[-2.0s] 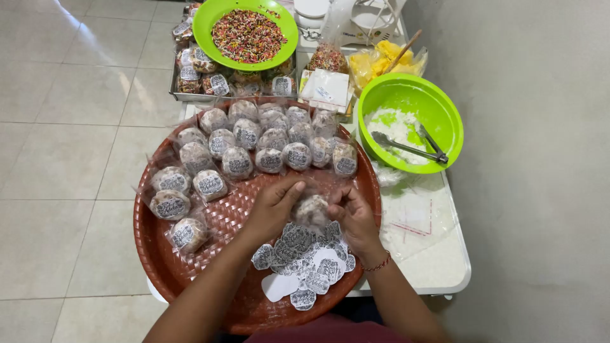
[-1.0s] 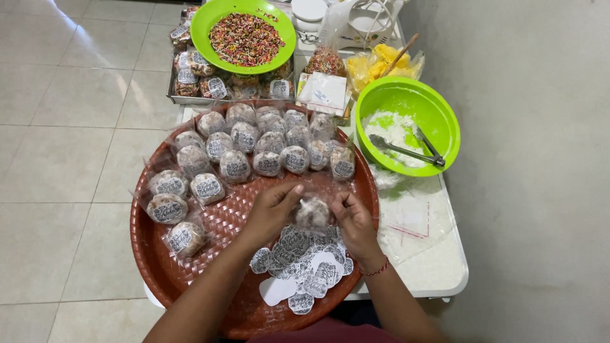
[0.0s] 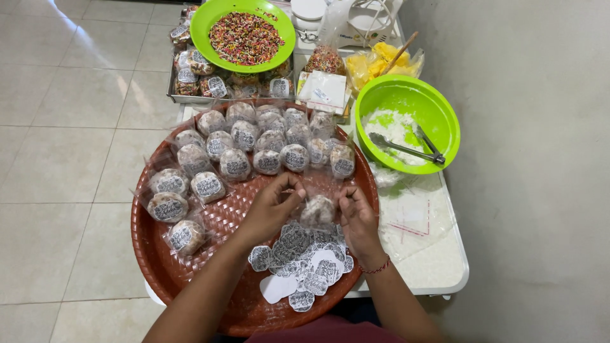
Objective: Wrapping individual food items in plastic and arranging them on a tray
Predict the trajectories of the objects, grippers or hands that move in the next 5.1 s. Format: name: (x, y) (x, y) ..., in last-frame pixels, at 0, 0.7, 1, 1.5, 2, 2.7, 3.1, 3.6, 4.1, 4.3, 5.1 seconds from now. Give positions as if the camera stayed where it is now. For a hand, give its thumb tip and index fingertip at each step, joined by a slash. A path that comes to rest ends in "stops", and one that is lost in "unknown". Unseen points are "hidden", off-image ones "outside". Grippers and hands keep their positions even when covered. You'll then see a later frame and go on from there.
wrapped powdered donut: (317, 212) (310, 211) (309, 211) (312, 212) (318, 211) (325, 217) (321, 225) (330, 222) (311, 198) (301, 193) (307, 214)
left hand: (303, 193)/(303, 194) (298, 196)/(295, 196) (301, 197)/(297, 194) (299, 203)/(302, 198) (300, 196)/(307, 185) (300, 203)/(299, 204) (305, 206)/(305, 214) (314, 212)/(314, 201) (304, 174)/(310, 175) (304, 188)/(300, 177) (315, 233)/(307, 165)
right hand: (343, 196)/(341, 196) (332, 204)/(335, 205) (330, 206)/(331, 192) (332, 205)/(327, 196) (339, 201)/(332, 193) (344, 207)/(348, 211) (355, 209)/(346, 223) (355, 203)/(352, 223) (290, 233)/(299, 235) (309, 233)/(312, 236) (316, 212)/(314, 201)

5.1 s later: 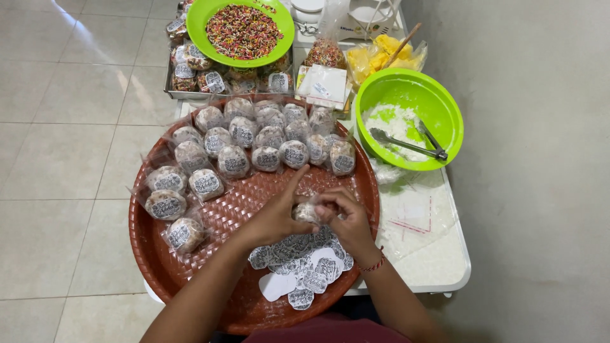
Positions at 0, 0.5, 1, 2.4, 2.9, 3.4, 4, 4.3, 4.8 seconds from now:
wrapped powdered donut: (307, 212) (310, 202) (302, 198) (194, 251) (195, 254) stops
wrapped powdered donut: (167, 179) (167, 179) (167, 179) (167, 179) (167, 179) (167, 179) (167, 179) (167, 179) (159, 164)
wrapped powdered donut: (166, 204) (166, 204) (166, 204) (166, 204) (166, 204) (166, 204) (166, 204) (165, 205) (155, 192)
left hand: (315, 231)/(306, 162) (316, 218)/(315, 190) (305, 217)/(302, 191) (187, 264)/(175, 235) (227, 214)/(222, 206) (224, 205)/(226, 197) (152, 194)/(143, 140) (147, 186)/(154, 166) (130, 172)/(144, 169)
right hand: (316, 210)/(314, 199) (331, 198)/(331, 194) (346, 193)/(338, 196) (323, 207)/(322, 210) (309, 208)/(306, 201) (304, 215)/(301, 211) stops

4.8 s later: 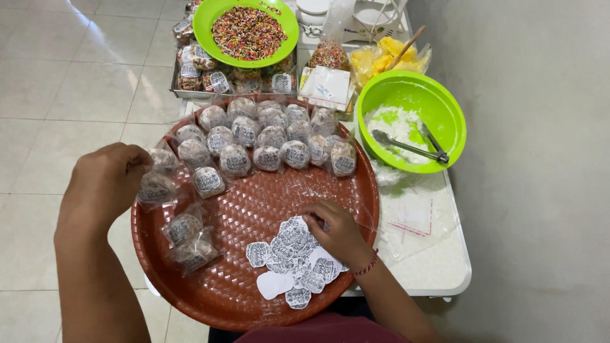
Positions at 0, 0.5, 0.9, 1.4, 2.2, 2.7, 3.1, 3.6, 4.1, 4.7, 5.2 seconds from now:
wrapped powdered donut: (162, 160) (316, 165) (321, 171) (328, 179) (315, 182) stops
wrapped powdered donut: (156, 188) (308, 190) (343, 195) (346, 187) stops
wrapped powdered donut: (190, 134) (190, 134) (190, 134) (190, 134) (190, 134) (190, 134) (187, 135) (286, 163) (292, 168) stops
wrapped powdered donut: (194, 152) (194, 152) (194, 152) (194, 152) (194, 152) (194, 152) (191, 158) (279, 189) (276, 180) (255, 174) (255, 174)
wrapped powdered donut: (208, 181) (208, 181) (208, 181) (208, 181) (208, 181) (208, 181) (208, 181) (208, 181) (208, 181) (208, 181) (220, 190)
left hand: (133, 168)/(147, 165) (298, 170)/(301, 170) (344, 176)/(350, 173) (327, 168)/(358, 138) (192, 138)/(186, 128) (191, 147)/(171, 108) (183, 144)/(178, 142) (273, 177)/(271, 173) (271, 176)/(273, 148) (231, 166)/(229, 146) (208, 171)/(213, 166)
right hand: (304, 218)/(301, 212) (293, 243)/(301, 240) (293, 248)/(300, 242) (294, 247)/(300, 242) (294, 243)/(295, 240) stops

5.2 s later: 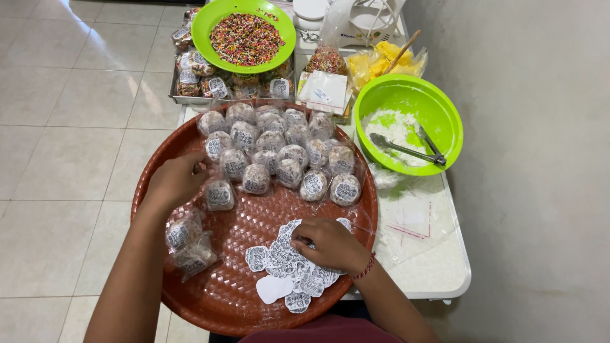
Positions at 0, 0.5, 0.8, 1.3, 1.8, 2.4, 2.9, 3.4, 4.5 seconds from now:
wrapped powdered donut: (193, 256) (193, 256) (193, 256) (193, 256) (193, 256) (193, 256) (193, 256) (193, 256) (194, 166)
wrapped powdered donut: (218, 194) (269, 202) (291, 193) stops
wrapped powdered donut: (183, 232) (183, 232) (183, 232) (183, 232) (191, 232) (185, 198) (190, 145) (187, 144) (183, 142)
left hand: (207, 176)/(212, 170) (261, 193)/(263, 189) (283, 195)/(286, 190) (186, 255)/(178, 211) (201, 267)/(191, 204) (183, 203)/(191, 193) (180, 150)/(188, 132) (184, 147)/(176, 124) (194, 175)/(192, 153)

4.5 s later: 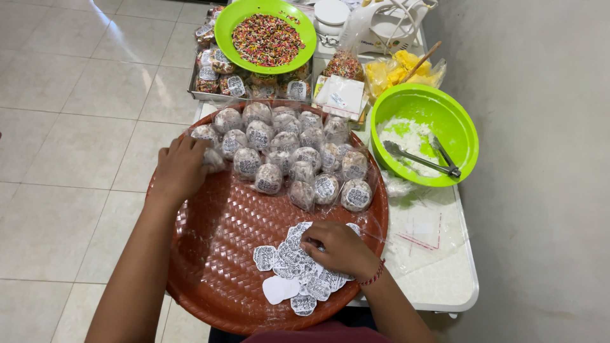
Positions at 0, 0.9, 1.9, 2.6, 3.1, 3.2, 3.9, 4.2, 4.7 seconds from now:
wrapped powdered donut: (247, 163) (247, 163) (247, 161) (249, 164) (257, 165) (270, 178) (318, 206) (335, 198) (316, 213)
left hand: (208, 169)/(208, 147) (223, 149)/(243, 160) (253, 176)/(234, 159) (254, 175)/(239, 157) (259, 179)/(253, 155) (270, 193)/(265, 163) (326, 225)/(306, 175) (331, 227)/(320, 203) (325, 233)/(314, 196)
right hand: (304, 245)/(303, 243) (303, 245)/(305, 243) (304, 243)/(304, 242) (304, 242)/(303, 242) (305, 238)/(304, 235) (309, 232)/(304, 226) (321, 228)/(329, 199) (326, 218)/(351, 199) (326, 228)/(339, 223)

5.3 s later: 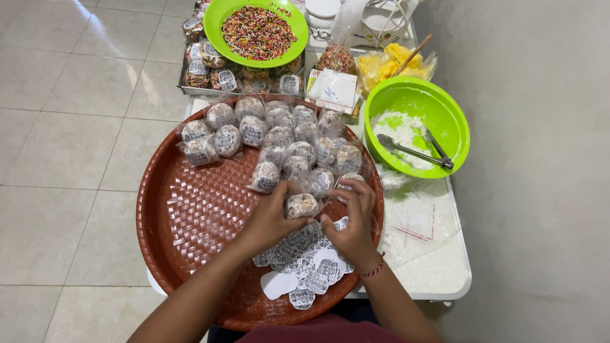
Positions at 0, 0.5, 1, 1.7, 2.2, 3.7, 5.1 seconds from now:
wrapped powdered donut: (302, 207) (301, 213) (303, 217) (304, 221) (305, 226) (325, 189) (314, 205)
left hand: (309, 227)/(298, 198) (308, 230)/(299, 196) (308, 225)/(304, 203) (313, 223)/(316, 208) (314, 222)/(319, 212) (327, 230)/(314, 178) (296, 195)/(300, 194)
right hand: (325, 215)/(328, 196) (334, 210)/(351, 175) (340, 205)/(338, 200) (321, 218)/(323, 207) (318, 225)/(322, 222) (319, 213)/(339, 185) (334, 210)/(339, 195)

